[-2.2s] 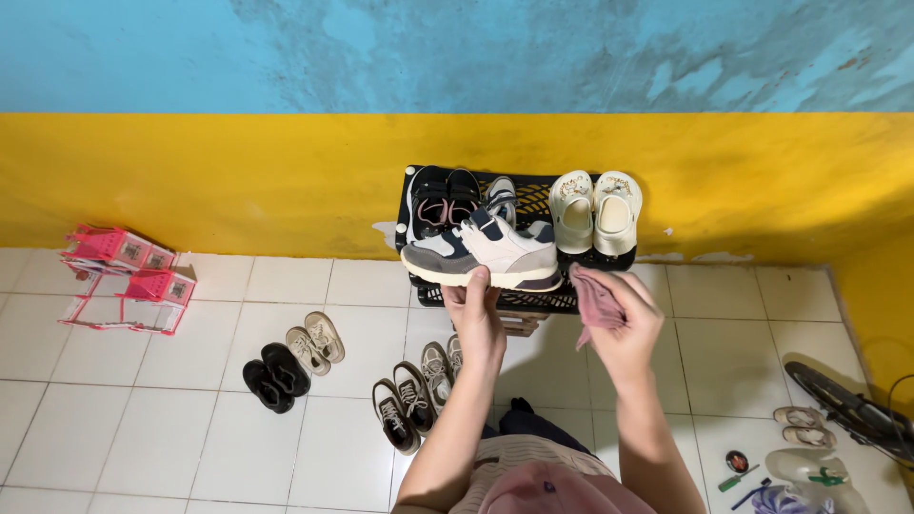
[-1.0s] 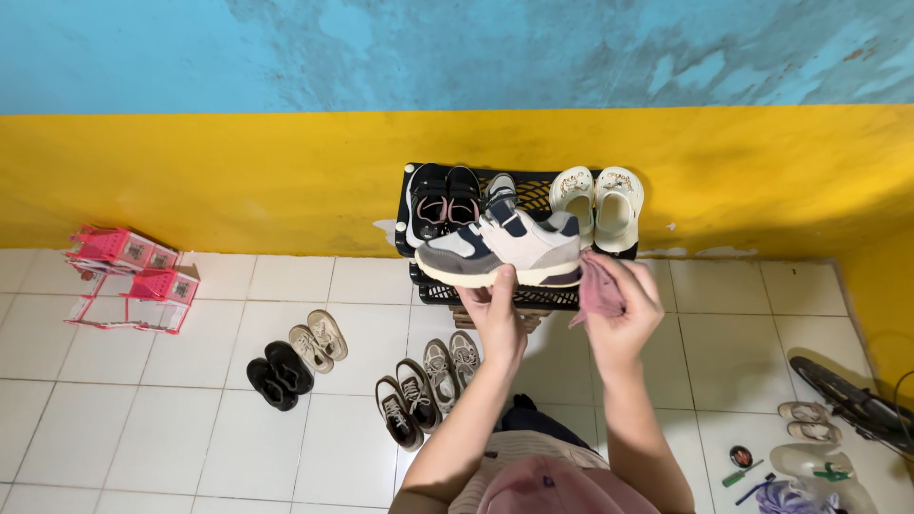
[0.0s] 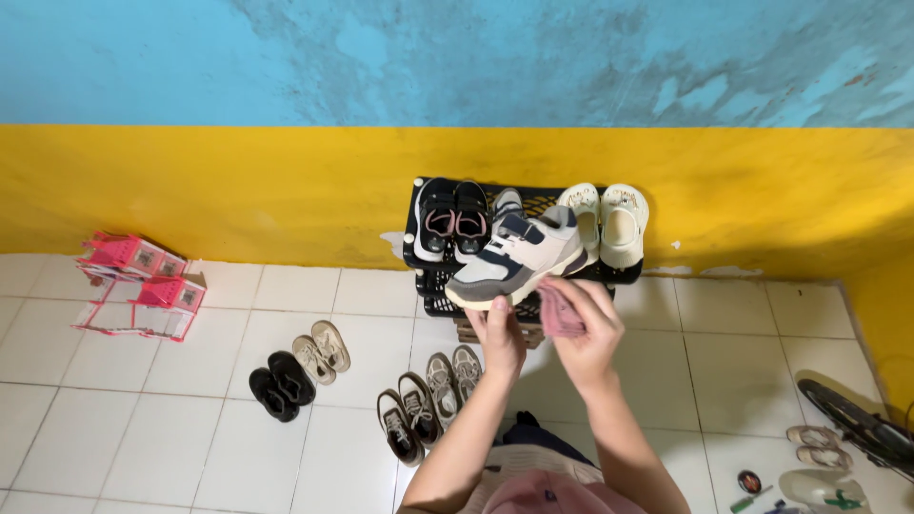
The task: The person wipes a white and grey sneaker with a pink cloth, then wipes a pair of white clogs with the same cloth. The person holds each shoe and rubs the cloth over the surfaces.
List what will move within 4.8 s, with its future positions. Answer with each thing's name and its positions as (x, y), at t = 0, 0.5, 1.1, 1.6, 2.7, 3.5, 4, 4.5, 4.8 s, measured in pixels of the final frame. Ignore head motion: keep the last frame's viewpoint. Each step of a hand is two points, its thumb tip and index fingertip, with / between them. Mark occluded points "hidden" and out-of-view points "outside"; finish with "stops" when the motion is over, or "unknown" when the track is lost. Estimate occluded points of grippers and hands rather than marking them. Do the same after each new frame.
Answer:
white and grey sneaker with navy strap: (517, 258) (521, 259) (516, 257) (514, 255) (544, 280) (588, 249) (557, 260) (551, 263) (546, 271)
pink cloth: (560, 311) (555, 326) (550, 313) (544, 313) (624, 294) (581, 296) (626, 292) (580, 311) (631, 282)
left hand: (504, 293)/(470, 268) (533, 299)/(484, 262) (524, 296)/(481, 262) (505, 296)/(458, 265) (475, 263)/(525, 262) (559, 323)/(532, 243) (538, 301)/(505, 267) (537, 289)/(490, 267) (522, 289)/(474, 246)
right hand: (540, 295)/(542, 283) (537, 309)/(537, 297) (533, 302)/(534, 288) (523, 299)/(522, 287) (619, 270)/(615, 261) (554, 293)/(558, 265) (605, 273)/(616, 259) (573, 307)/(573, 289) (619, 262)/(625, 247)

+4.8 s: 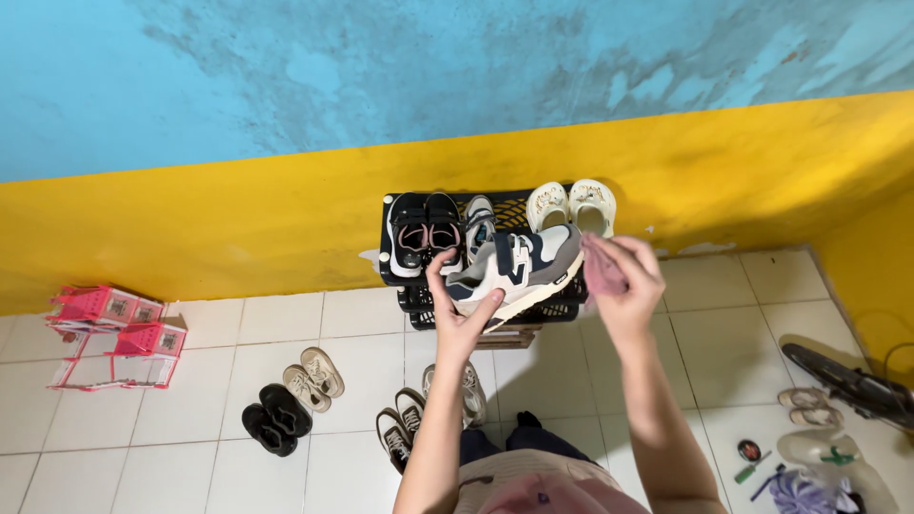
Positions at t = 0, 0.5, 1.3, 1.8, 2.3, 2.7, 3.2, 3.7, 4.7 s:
white and grey sneaker with navy strap: (517, 270) (518, 272) (548, 268) (532, 271) (518, 266) (526, 268) (513, 280) (502, 265) (497, 283)
pink cloth: (601, 270) (598, 279) (538, 315) (568, 327) (544, 336) (535, 305) (550, 277) (525, 327) (526, 276)
left hand: (495, 290)/(444, 253) (503, 294)/(467, 265) (513, 297)/(498, 286) (501, 304)/(486, 296) (478, 299)/(464, 293) (495, 306)/(480, 296) (492, 308)/(474, 299) (457, 296)/(446, 291) (486, 311)/(467, 304)
right hand: (587, 252)/(591, 236) (583, 263)/(586, 247) (535, 309)/(529, 286) (553, 313)/(553, 296) (539, 338)/(530, 310) (531, 304)/(519, 279) (534, 267)/(521, 246) (521, 321)/(506, 301) (519, 272)/(495, 253)

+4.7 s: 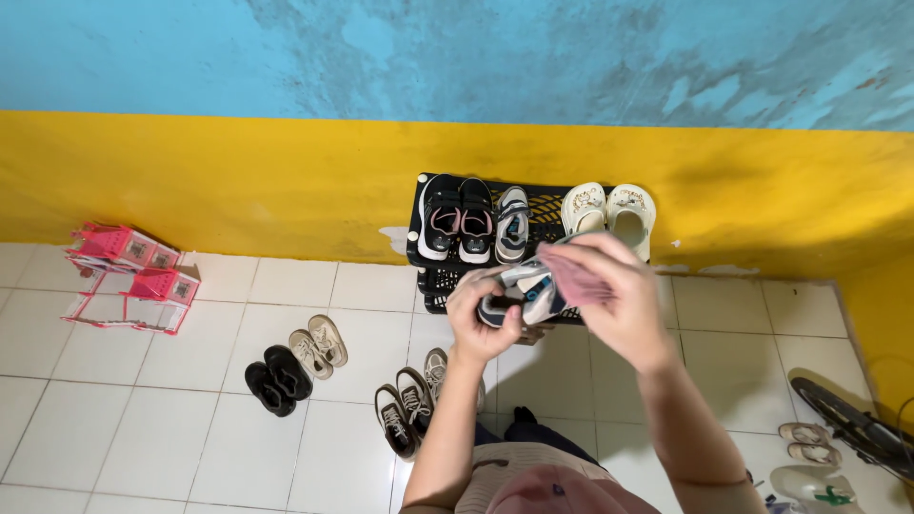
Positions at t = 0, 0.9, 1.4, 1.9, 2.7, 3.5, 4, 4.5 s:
white and grey sneaker with navy strap: (537, 280) (542, 278) (532, 261) (534, 267) (539, 255) (568, 272) stops
pink cloth: (576, 277) (576, 298) (548, 349) (564, 351) (615, 334) (585, 340) stops
left hand: (523, 307)/(503, 296) (529, 315)/(502, 297) (482, 286)/(467, 273) (469, 294)/(459, 276) (514, 304)/(486, 297) (533, 301)/(503, 284) (546, 310)/(514, 292) (559, 318)/(538, 300)
right hand: (568, 272)/(547, 249) (558, 285)/(552, 262) (527, 326)/(523, 316) (544, 336)/(542, 322) (595, 306)/(579, 295) (558, 330)/(564, 269) (558, 328)/(561, 272) (569, 340)/(570, 303)

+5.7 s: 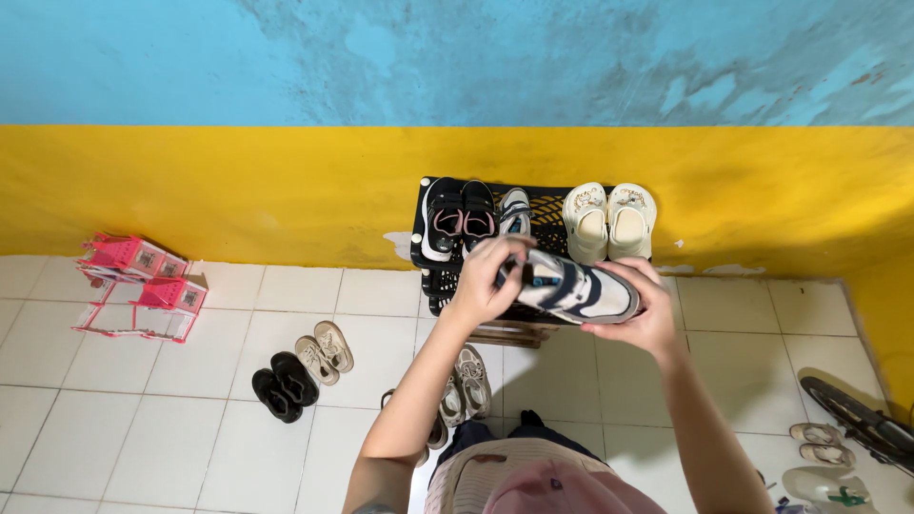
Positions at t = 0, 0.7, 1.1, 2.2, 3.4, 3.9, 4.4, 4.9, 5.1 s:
white and grey sneaker with navy strap: (571, 288) (584, 300) (591, 304) (586, 294) (602, 289) (560, 252) (545, 241) (525, 244) (523, 249)
pink cloth: (638, 268) (643, 329) (650, 331) (638, 330) (658, 335) (664, 286) (566, 276) (575, 253) (578, 246)
left hand: (521, 267)/(527, 259) (547, 295)/(544, 287) (564, 294)/(558, 289) (567, 305)/(561, 282) (567, 329)/(563, 240) (565, 280)/(522, 251) (547, 271)/(514, 250) (527, 276)/(494, 255) (518, 279)/(487, 260)
right hand: (583, 333)/(600, 267) (590, 333)/(615, 289) (600, 336)/(619, 292) (594, 325)/(620, 291) (627, 327)/(638, 276) (677, 236)/(661, 249) (568, 279)/(550, 259) (578, 256)/(571, 240) (580, 255)/(577, 236)

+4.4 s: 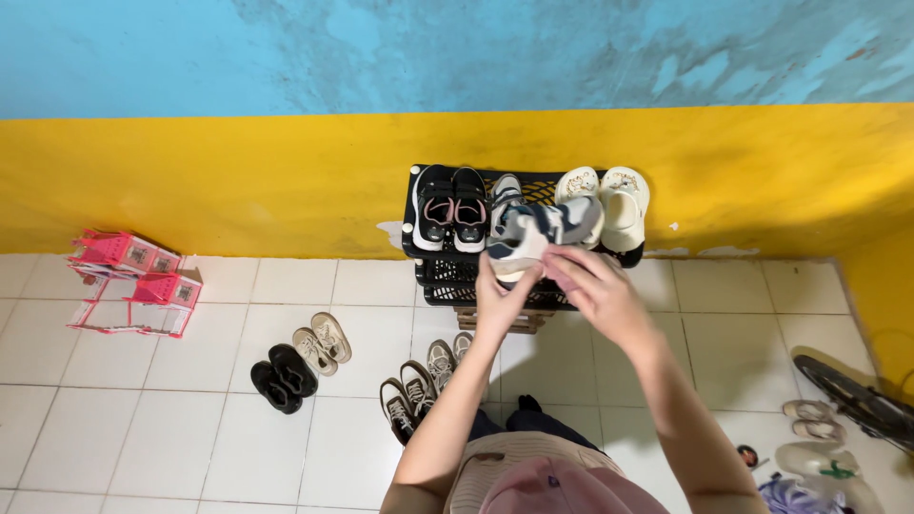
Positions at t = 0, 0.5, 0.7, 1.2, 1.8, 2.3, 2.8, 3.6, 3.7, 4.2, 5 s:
white and grey sneaker with navy strap: (540, 236) (519, 239) (517, 245) (489, 240) (524, 268) (557, 223) (554, 207) (546, 213) stops
pink cloth: (561, 271) (570, 247) (573, 240) (570, 285) (539, 317) (565, 285) (567, 272) (565, 260) (571, 262) (575, 304) (561, 324)
white and grey sneaker with navy strap: (504, 196) (504, 196) (504, 196) (504, 196) (504, 196) (496, 175) (514, 200) (514, 206) (515, 207) (508, 215) (508, 215)
left hand: (542, 266)/(508, 245) (522, 272)/(488, 251) (513, 275)/(481, 256) (493, 271)/(448, 244) (528, 309)/(512, 287) (528, 270)/(522, 235) (501, 262)/(512, 242) (515, 262)/(517, 234) (516, 264)/(518, 237) (560, 291)/(559, 263) (552, 304)/(555, 286)
right hand: (564, 274)/(545, 254) (574, 250)/(566, 234) (576, 249)/(573, 230) (544, 280)/(548, 260) (519, 326)/(522, 293) (546, 268)/(564, 251) (549, 245)/(562, 230) (544, 261)/(563, 230) (554, 265)/(572, 240) (588, 280)/(577, 269) (594, 295)/(586, 285)

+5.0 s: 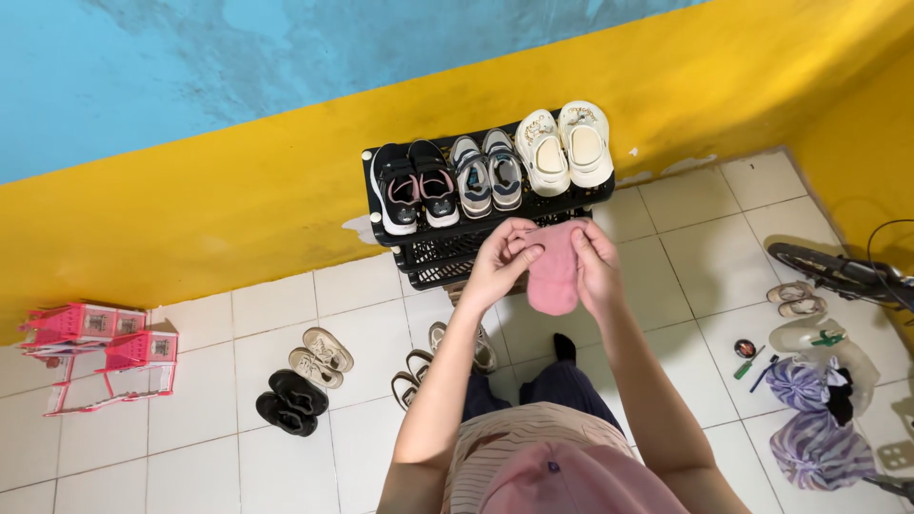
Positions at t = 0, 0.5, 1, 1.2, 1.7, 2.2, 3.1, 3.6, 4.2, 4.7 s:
pink cloth: (553, 266) (575, 228) (622, 205) (637, 188) (627, 190) (597, 188) (593, 165) (573, 184) (572, 193) (581, 189)
white clog with charms: (543, 153) (543, 153) (543, 153) (543, 153) (543, 153) (547, 144) (571, 133) (567, 151) (549, 169) (570, 161)
left hand: (539, 248)/(537, 230) (569, 234)/(557, 214) (623, 206)/(613, 182) (638, 191)/(605, 157) (560, 201)/(539, 171) (560, 189)/(539, 177) (574, 176)/(527, 184) (560, 202)/(513, 202) (542, 227)/(489, 222) (563, 225)/(501, 217)
right hand: (577, 229)/(566, 222) (582, 206)/(576, 202) (626, 166)/(622, 161) (631, 162)/(627, 169) (630, 155)/(626, 162) (592, 174)/(583, 159) (605, 167)/(590, 159) (576, 195)/(563, 187) (578, 201)/(569, 192) (584, 200)/(578, 188)

